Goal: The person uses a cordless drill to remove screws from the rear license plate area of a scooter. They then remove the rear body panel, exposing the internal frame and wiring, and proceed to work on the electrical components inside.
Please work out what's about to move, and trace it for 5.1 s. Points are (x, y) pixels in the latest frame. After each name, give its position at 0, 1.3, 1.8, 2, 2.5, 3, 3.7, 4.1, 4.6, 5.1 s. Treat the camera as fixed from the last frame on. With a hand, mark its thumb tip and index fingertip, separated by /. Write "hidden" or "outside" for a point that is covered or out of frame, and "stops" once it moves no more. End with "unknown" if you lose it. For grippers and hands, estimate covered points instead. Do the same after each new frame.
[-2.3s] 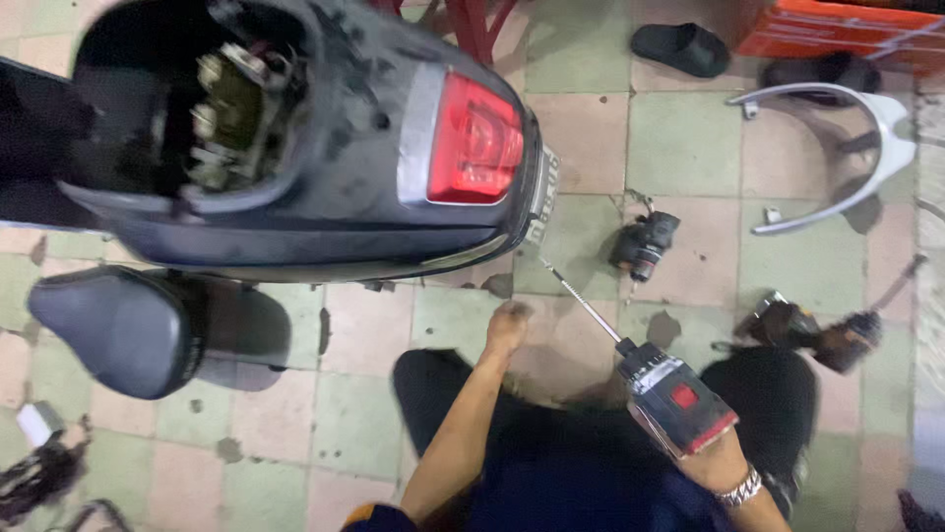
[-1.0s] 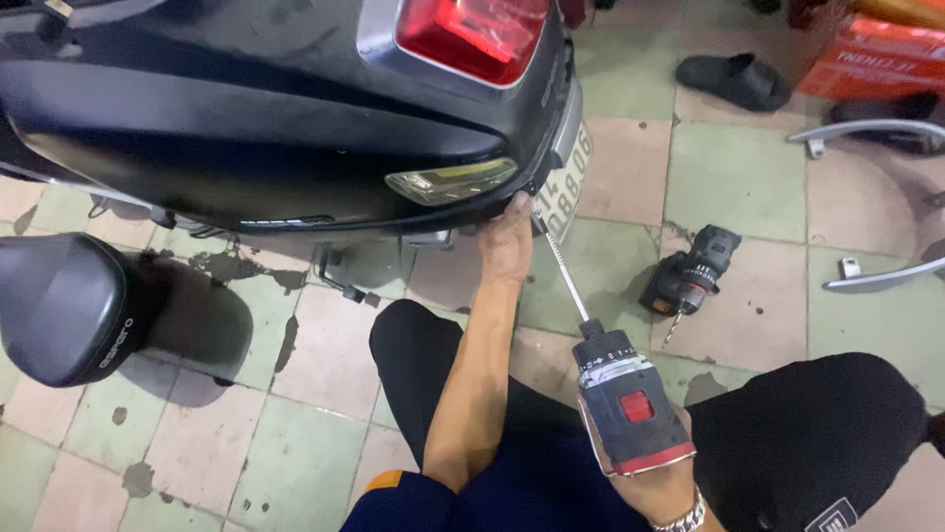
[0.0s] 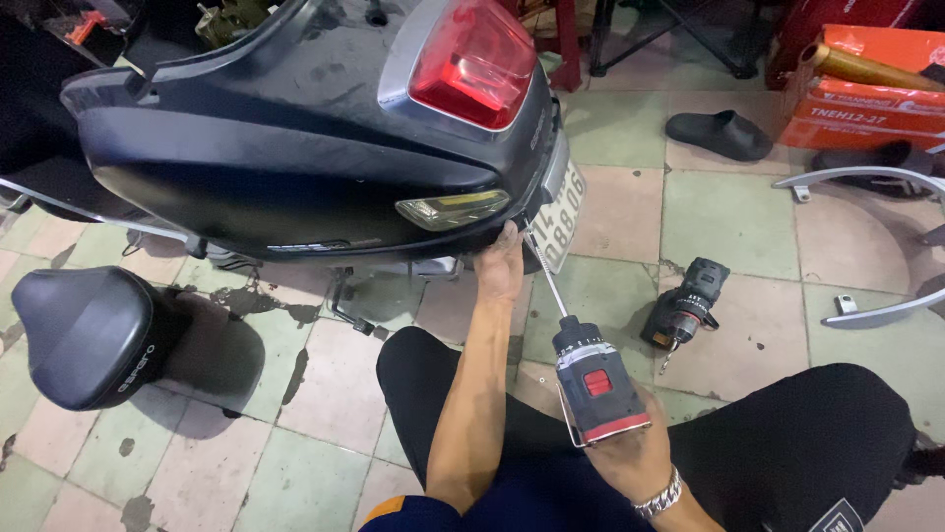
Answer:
right hand: (583, 423)/(585, 389) (574, 420)/(589, 382) (568, 419)/(589, 377) (568, 416)/(588, 374) (569, 420)/(589, 371) (572, 421)/(596, 367) (572, 419)/(599, 357) (581, 419)/(606, 352) (576, 418)/(604, 355) (578, 420)/(608, 348)

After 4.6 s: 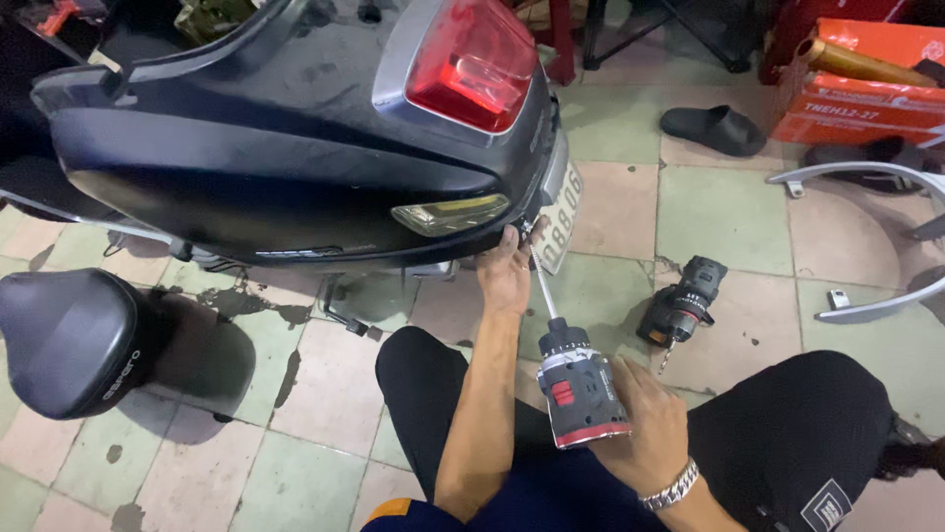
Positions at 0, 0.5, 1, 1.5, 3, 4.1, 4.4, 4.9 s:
black and red cordless drill with long screwdriver bit: (579, 387) (582, 386) (597, 380) (609, 385) hidden outside outside outside
left hand: (514, 229)/(502, 202) (515, 230)/(500, 206) (516, 232)/(502, 205) (522, 237)/(504, 211) outside outside outside (596, 40)/(580, 69)
right hand: (579, 424)/(607, 360) (582, 427)/(611, 353) (593, 413)/(624, 343) (621, 396)/(628, 341) unknown

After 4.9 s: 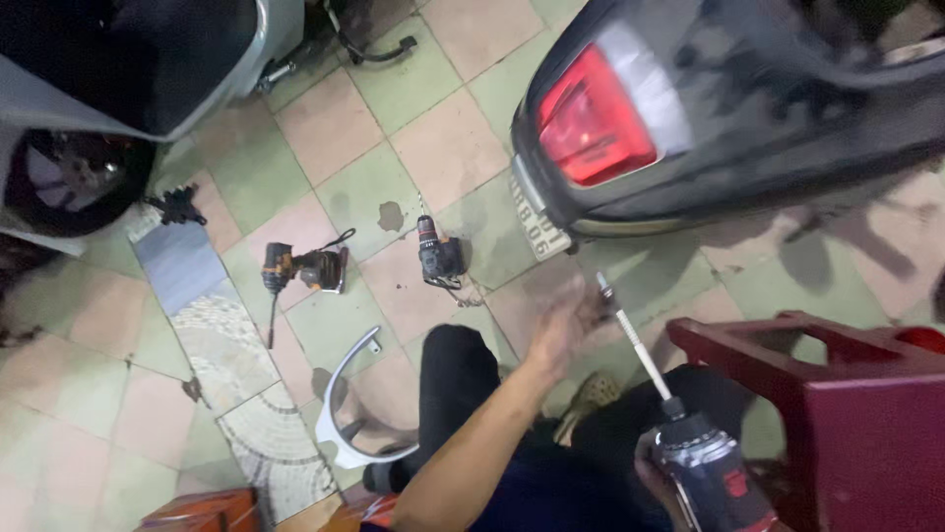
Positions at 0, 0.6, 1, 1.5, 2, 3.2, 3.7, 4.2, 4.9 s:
black and red cordless drill with long screwdriver bit: (712, 473) (676, 374) (705, 356) (720, 349) (690, 356) (610, 388) (593, 385) (567, 378) (530, 370)
left hand: (579, 283)/(588, 282) (580, 228)/(571, 227) (594, 213)/(583, 212) (579, 238)/(578, 221) (573, 232)/(571, 214) (578, 240)/(581, 224) (576, 240)/(580, 223) (576, 242)/(579, 226) (570, 247)/(578, 222)
right hand: (646, 477)/(650, 464) (629, 371)/(634, 362) (658, 359)/(659, 349) (667, 347)/(672, 331) (655, 358)/(661, 340) (587, 387)/(596, 373) (577, 381)/(589, 368) (551, 380)/(578, 367) (521, 371)/(551, 362)

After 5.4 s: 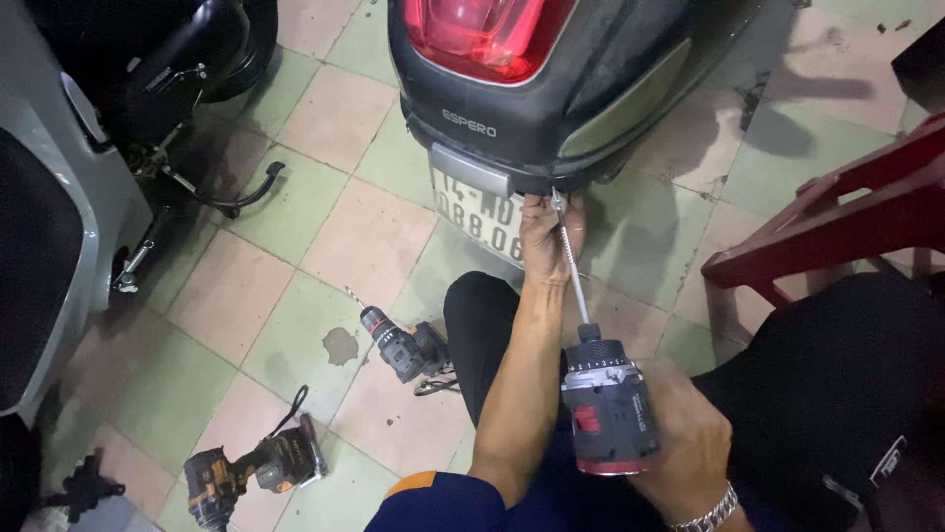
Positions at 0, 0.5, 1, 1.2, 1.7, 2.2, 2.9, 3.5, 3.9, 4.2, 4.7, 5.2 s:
black and red cordless drill with long screwdriver bit: (607, 406) (605, 407) (607, 407) (606, 407) (618, 406) (627, 403) (667, 390) (686, 381) (686, 379) (680, 379) (671, 379) (668, 383)
left hand: (557, 206)/(545, 174) (557, 205)/(547, 179) (556, 204)/(547, 177) (555, 204)/(545, 177) (558, 205)/(547, 177) (556, 205)/(545, 174) (521, 191)/(538, 170) (520, 196)/(537, 172) (479, 200)/(536, 156) (479, 187)/(530, 146) (479, 185)/(532, 140) (480, 187)/(538, 141)
right hand: (593, 417)/(627, 374) (598, 409)/(623, 367) (601, 417)/(633, 372) (607, 409)/(628, 369) (613, 408)/(637, 371) (611, 413)/(644, 369) (646, 393)/(668, 358) (667, 398)/(684, 343) (671, 387)/(685, 340) (664, 386)/(685, 342) (664, 388)/(679, 342) (663, 382)/(676, 336)

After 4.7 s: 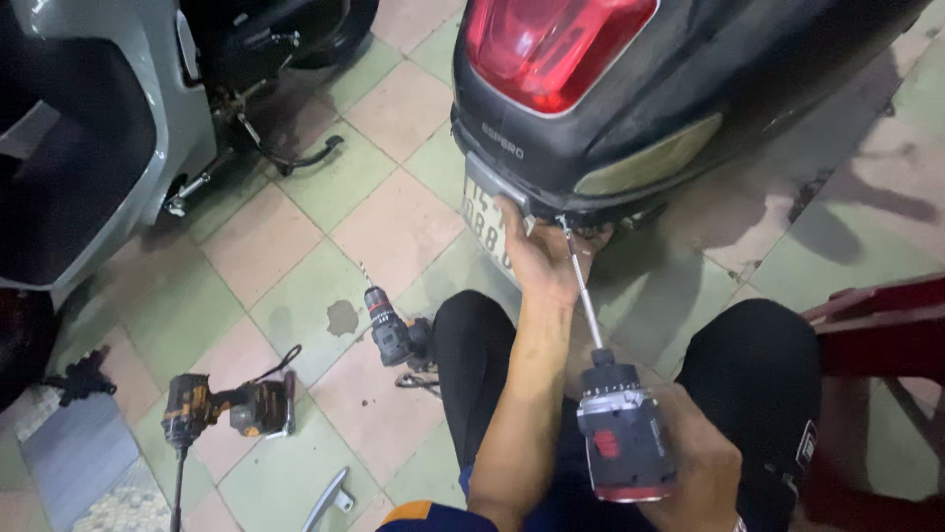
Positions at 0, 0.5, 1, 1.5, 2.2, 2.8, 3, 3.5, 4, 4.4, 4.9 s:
black and red cordless drill with long screwdriver bit: (622, 432) (620, 436) (619, 435) (618, 436) (616, 432) (617, 431) (614, 430) (617, 419) (600, 419) (599, 420) (622, 381)
left hand: (496, 202)/(558, 174) (496, 204)/(563, 176) (499, 203)/(567, 178) (503, 209)/(563, 181) (503, 208)/(567, 182) (503, 210)/(562, 181) (504, 207)/(566, 180) (521, 224)/(550, 204) (514, 219)/(544, 192) (516, 221)/(543, 194) (570, 231)/(560, 227)
right hand: (614, 438)/(639, 398) (615, 433)/(640, 393) (611, 435)/(641, 400) (608, 437)/(641, 389) (606, 437)/(640, 394) (607, 441)/(641, 387) (609, 442)/(642, 388) (632, 438)/(650, 373) (627, 432)/(643, 370) (631, 425)/(643, 368) (640, 418)/(656, 394)

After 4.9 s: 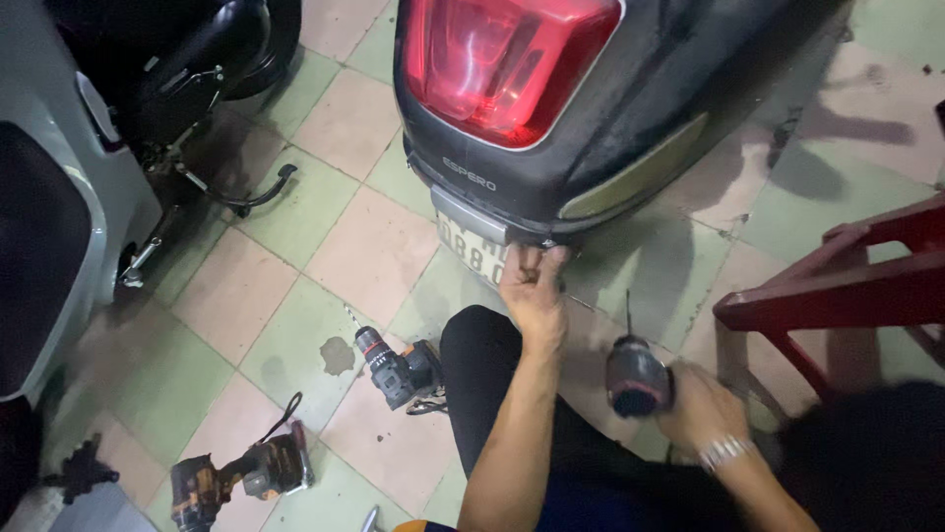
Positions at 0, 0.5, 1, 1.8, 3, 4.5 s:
black and red cordless drill with long screwdriver bit: (639, 377) (609, 349) (648, 372) stops
left hand: (560, 245)/(549, 241) (572, 318)/(576, 322) (430, 296)/(412, 284) outside outside outside
right hand: (665, 411)/(676, 381) (605, 361)/(618, 361) unknown

